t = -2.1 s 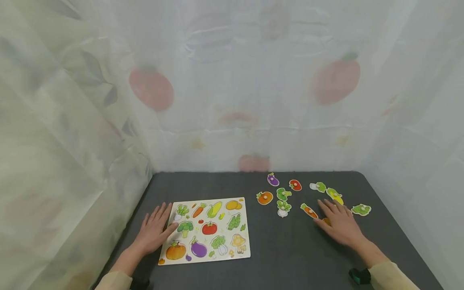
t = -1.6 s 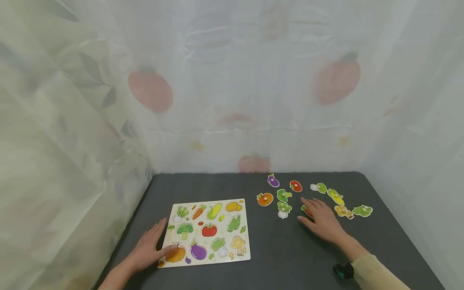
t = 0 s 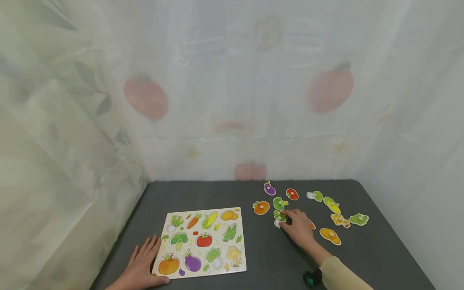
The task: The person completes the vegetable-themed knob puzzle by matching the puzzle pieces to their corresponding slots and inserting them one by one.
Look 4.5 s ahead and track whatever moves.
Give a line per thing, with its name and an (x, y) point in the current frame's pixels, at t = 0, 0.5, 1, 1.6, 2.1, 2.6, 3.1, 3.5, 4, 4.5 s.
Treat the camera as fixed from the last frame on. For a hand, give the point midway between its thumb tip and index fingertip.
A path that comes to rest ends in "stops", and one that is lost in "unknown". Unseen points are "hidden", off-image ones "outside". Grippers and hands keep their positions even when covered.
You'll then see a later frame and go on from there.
white radish puzzle piece with green leaves: (279, 218) (279, 218) (279, 218) (279, 218) (279, 218) (279, 218) (279, 218) (279, 218) (254, 212) (215, 214)
right hand: (276, 219) (276, 219) (276, 220) (276, 219) (276, 220) (276, 220) (276, 220) (276, 220) (251, 214) (210, 215)

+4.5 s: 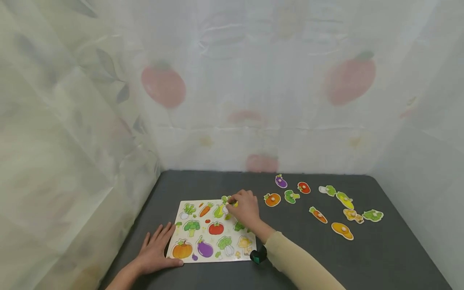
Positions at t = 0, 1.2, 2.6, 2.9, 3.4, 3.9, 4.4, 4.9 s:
white radish puzzle piece with green leaves: (227, 204) (187, 210) stops
right hand: (222, 206) (186, 211) (181, 212) (181, 212) (187, 206) (212, 193) (235, 195) (268, 194)

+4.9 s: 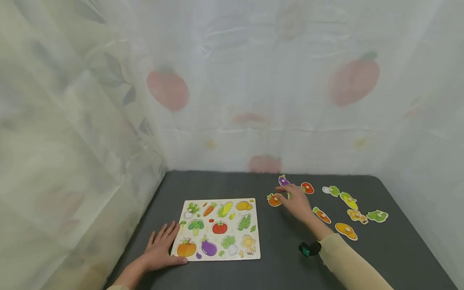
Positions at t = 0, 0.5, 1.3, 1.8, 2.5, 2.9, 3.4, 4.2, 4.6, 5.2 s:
orange carrot puzzle piece: (322, 215) (322, 215) (322, 215) (322, 215) (322, 215) (322, 215) (322, 215) (322, 215) (321, 215) (302, 210)
right hand: (272, 194) (300, 197) (316, 212) (318, 216) (318, 218) (318, 218) (318, 217) (318, 218) (318, 218) (298, 212)

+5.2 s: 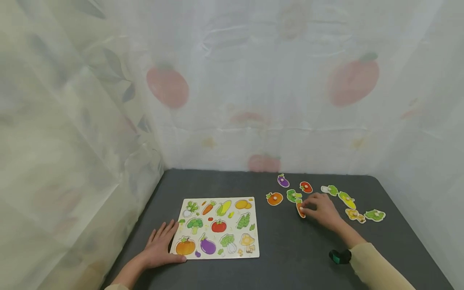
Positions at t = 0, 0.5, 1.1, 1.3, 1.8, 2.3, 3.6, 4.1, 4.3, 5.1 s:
orange carrot puzzle piece: (301, 209) (267, 203) (231, 202) (223, 203) (213, 207) (208, 208) stops
right hand: (297, 211) (262, 205) (226, 204) (218, 205) (208, 209) (203, 210) (201, 211) (202, 210) (207, 203) (238, 198)

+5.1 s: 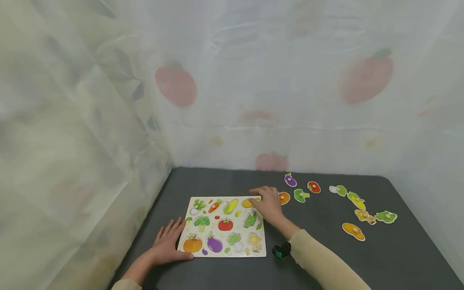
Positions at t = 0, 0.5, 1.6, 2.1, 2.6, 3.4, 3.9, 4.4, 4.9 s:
yellow corn puzzle piece: (356, 200) (356, 200) (356, 200) (356, 200) (356, 199) (356, 197) (334, 190) (301, 213) (300, 222)
right hand: (244, 197) (272, 196) (359, 201) (359, 200) (360, 200) (360, 198) (332, 192) (297, 214) (295, 223)

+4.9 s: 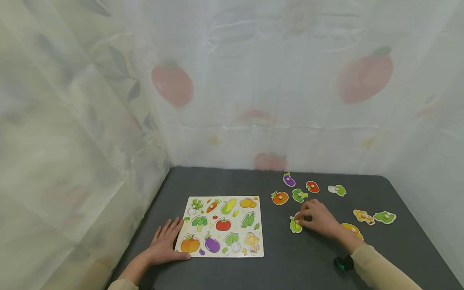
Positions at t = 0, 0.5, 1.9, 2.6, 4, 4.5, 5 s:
yellow corn puzzle piece: (297, 222) (297, 223) (297, 222) (293, 218) (238, 205) (230, 206) (229, 206)
right hand: (293, 223) (293, 224) (293, 224) (289, 220) (233, 204) (226, 204) (224, 205)

